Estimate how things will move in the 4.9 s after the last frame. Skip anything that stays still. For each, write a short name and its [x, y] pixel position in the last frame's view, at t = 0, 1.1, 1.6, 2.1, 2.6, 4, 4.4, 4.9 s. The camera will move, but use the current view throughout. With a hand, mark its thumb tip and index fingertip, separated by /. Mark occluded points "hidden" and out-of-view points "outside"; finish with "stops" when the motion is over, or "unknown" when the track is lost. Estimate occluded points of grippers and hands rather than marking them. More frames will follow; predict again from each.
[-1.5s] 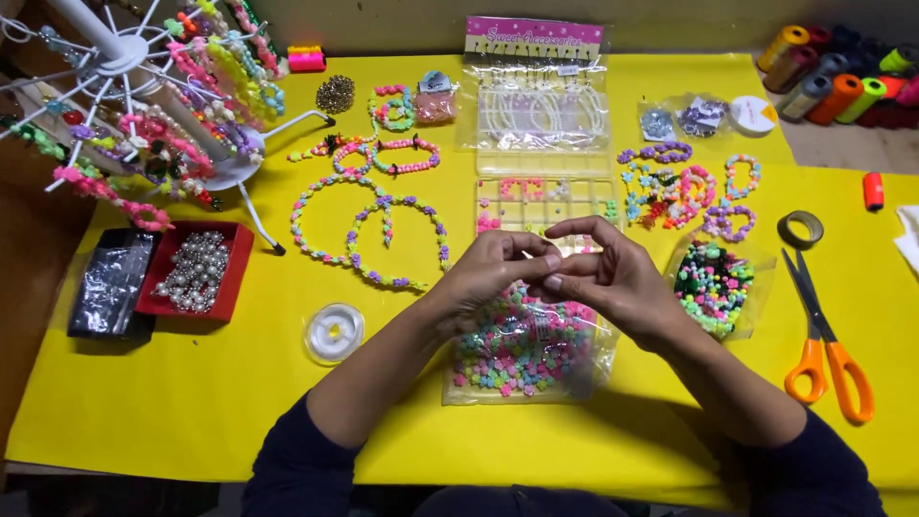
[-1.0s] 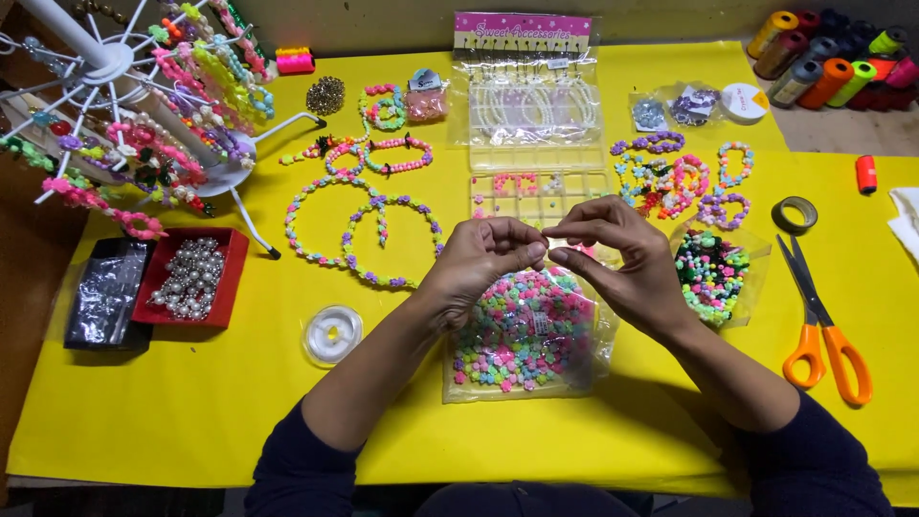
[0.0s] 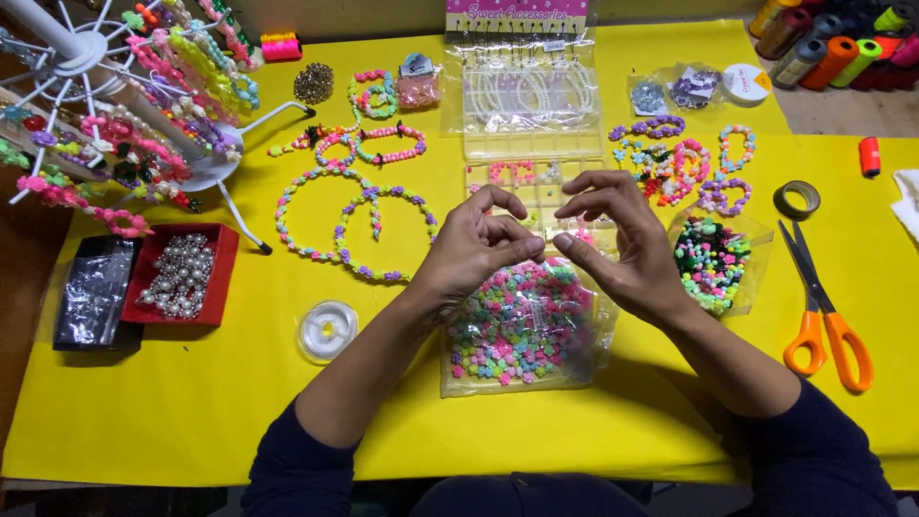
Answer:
left hand: [545, 248]/[526, 217] [507, 296]/[508, 292] stops
right hand: [558, 236]/[560, 220] [700, 221]/[703, 212] [687, 232]/[692, 222] [684, 234]/[683, 231] [697, 213]/[703, 205] [520, 279]/[517, 263] [520, 280]/[515, 268] [519, 283]/[514, 272]

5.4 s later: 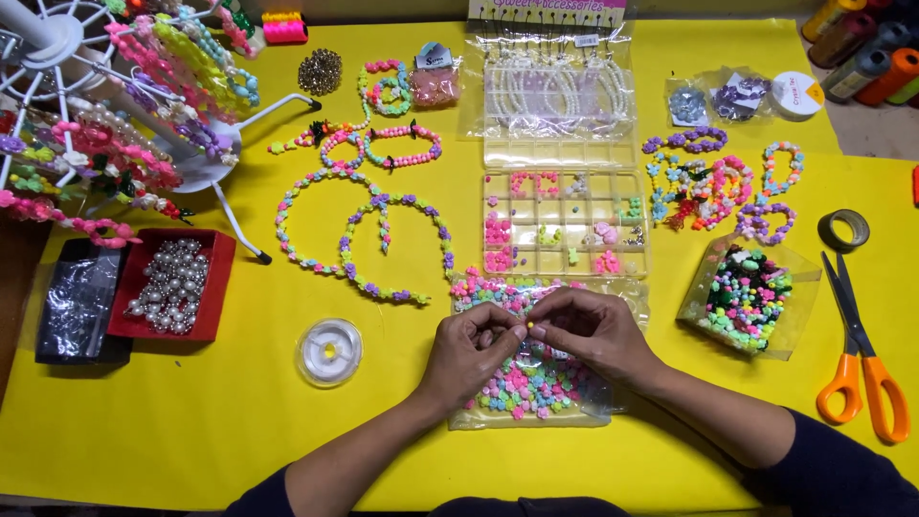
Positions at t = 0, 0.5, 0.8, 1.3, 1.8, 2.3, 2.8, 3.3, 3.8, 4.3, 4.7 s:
pink bead cluster on clear thread: [468, 287] [467, 282] hidden hidden hidden hidden hidden hidden [517, 298] [516, 295] [523, 302]
small yellow bead: [530, 325] hidden hidden hidden [587, 280] hidden hidden hidden hidden hidden hidden
left hand: [524, 333]/[522, 334] [505, 302]/[519, 305] [487, 286]/[510, 282] [497, 270]/[510, 262] [586, 298]/[591, 263] [613, 303]/[614, 294] [611, 275]/[610, 265] [514, 187]/[553, 181] [477, 229]/[554, 254] [516, 252]/[554, 259] [529, 274]/[557, 278]
right hand: [533, 333]/[528, 314] [552, 316]/[550, 308] [574, 300]/[575, 292] [685, 237]/[688, 233] [738, 235]/[742, 222] [690, 263]/[707, 244] [537, 309]/[505, 248] [536, 266]/[519, 291] [546, 205]/[529, 225] [541, 202]/[524, 216] [540, 202]/[526, 216]

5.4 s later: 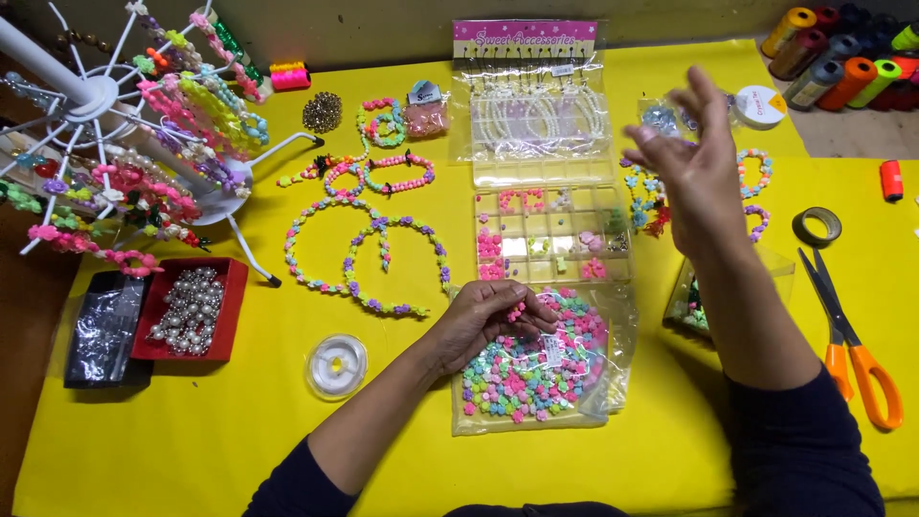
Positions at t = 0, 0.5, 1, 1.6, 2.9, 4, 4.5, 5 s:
left hand: [525, 289]/[542, 308] [526, 291]/[544, 306] [508, 278]/[536, 284] [521, 285]/[535, 285] [527, 290]/[537, 297] [518, 279]/[531, 281] [528, 295]/[537, 301] [516, 280]/[530, 279]
right hand: [641, 136]/[674, 81] [537, 284]/[521, 285] [537, 273]/[535, 277] [533, 275]/[535, 279] [561, 257]/[544, 256] [527, 252]/[523, 253] [628, 165]/[626, 166] [556, 281]/[552, 264]

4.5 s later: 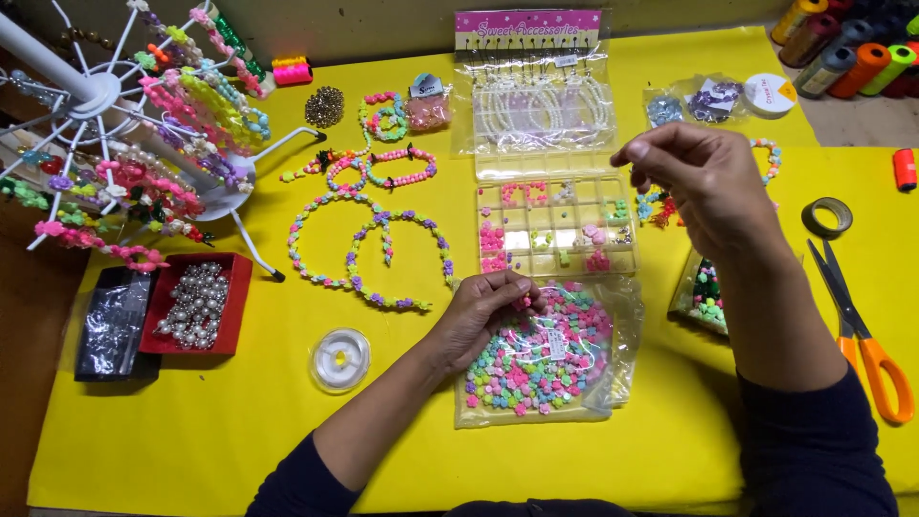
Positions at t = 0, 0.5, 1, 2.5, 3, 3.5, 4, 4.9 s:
pink bead cluster on clear thread: [524, 300] [529, 290] [529, 296] [542, 312] [547, 314] [553, 313] [541, 301] [532, 322]
left hand: [529, 288]/[538, 294] [517, 273]/[531, 272] [523, 280]/[536, 274] [543, 297]/[557, 303] [543, 304]/[545, 298] [543, 292]/[559, 299] [531, 291]/[541, 278] [537, 301]/[543, 307]
right hand: [629, 155]/[627, 156] [557, 273]/[553, 256] [537, 304]/[539, 286] [559, 279]/[551, 281] [559, 284]/[551, 285] [558, 282]/[551, 283] [521, 273]/[515, 271] [556, 223]/[550, 224]

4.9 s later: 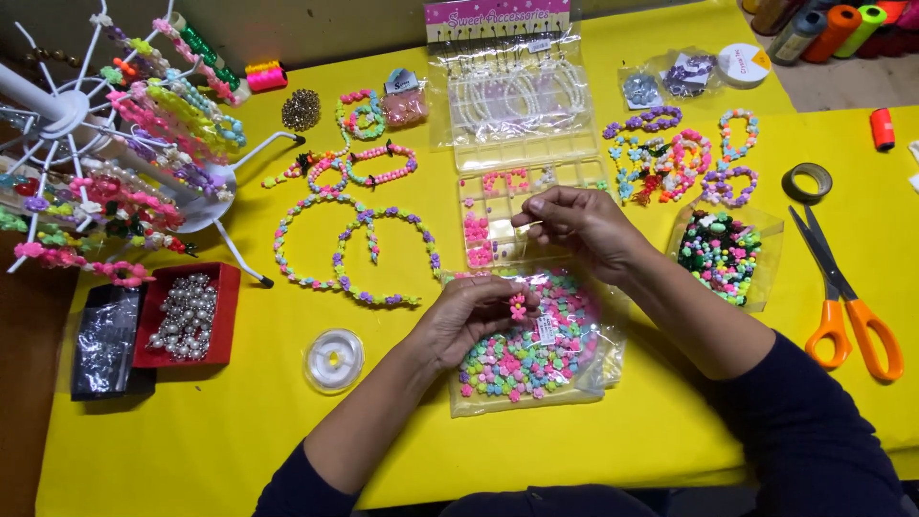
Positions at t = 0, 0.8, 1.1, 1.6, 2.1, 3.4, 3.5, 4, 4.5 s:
pink bead cluster on clear thread: [518, 306] [490, 259] [501, 263] [510, 268] [514, 272] [517, 286] [518, 289] [497, 272] [492, 268]
left hand: [521, 285]/[528, 291] [478, 250]/[484, 242] [501, 263]/[505, 260] [488, 254]/[506, 253] [502, 261]/[514, 256] [509, 273]/[515, 264] [508, 274]/[514, 266] [490, 261]/[496, 256] [485, 252]/[487, 248]
right hand: [535, 206]/[529, 208] [494, 256]/[490, 240] [498, 251]/[495, 251] [505, 241]/[500, 245] [509, 248]/[504, 253] [511, 261]/[503, 255] [509, 262]/[502, 257] [533, 217]/[533, 205] [494, 265]/[489, 257]

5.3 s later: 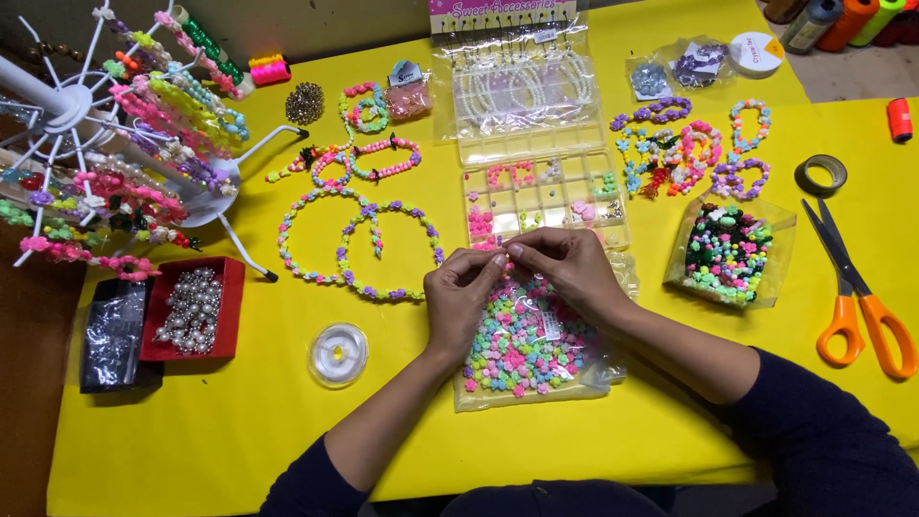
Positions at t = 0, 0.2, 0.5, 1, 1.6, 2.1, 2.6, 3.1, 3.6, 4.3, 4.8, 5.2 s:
left hand: [506, 256]/[505, 249] [501, 256]/[503, 248] [491, 253]/[492, 246] [489, 254]/[492, 249] [486, 253]/[488, 247] [485, 253]/[488, 247] [482, 253]/[486, 248] [484, 253]/[488, 249] [489, 257]/[495, 249] [483, 247]/[499, 241] [520, 253]/[537, 242] [522, 251]/[541, 256]
right hand: [510, 246]/[503, 241] [516, 243]/[510, 242] [520, 242]/[513, 240] [524, 254]/[506, 241] [547, 214]/[538, 207] [511, 249]/[523, 247] [530, 269]/[517, 270] [527, 239]/[519, 240] [537, 229]/[526, 226] [538, 227]/[526, 226] [513, 242]/[490, 244] [574, 137]/[561, 98]

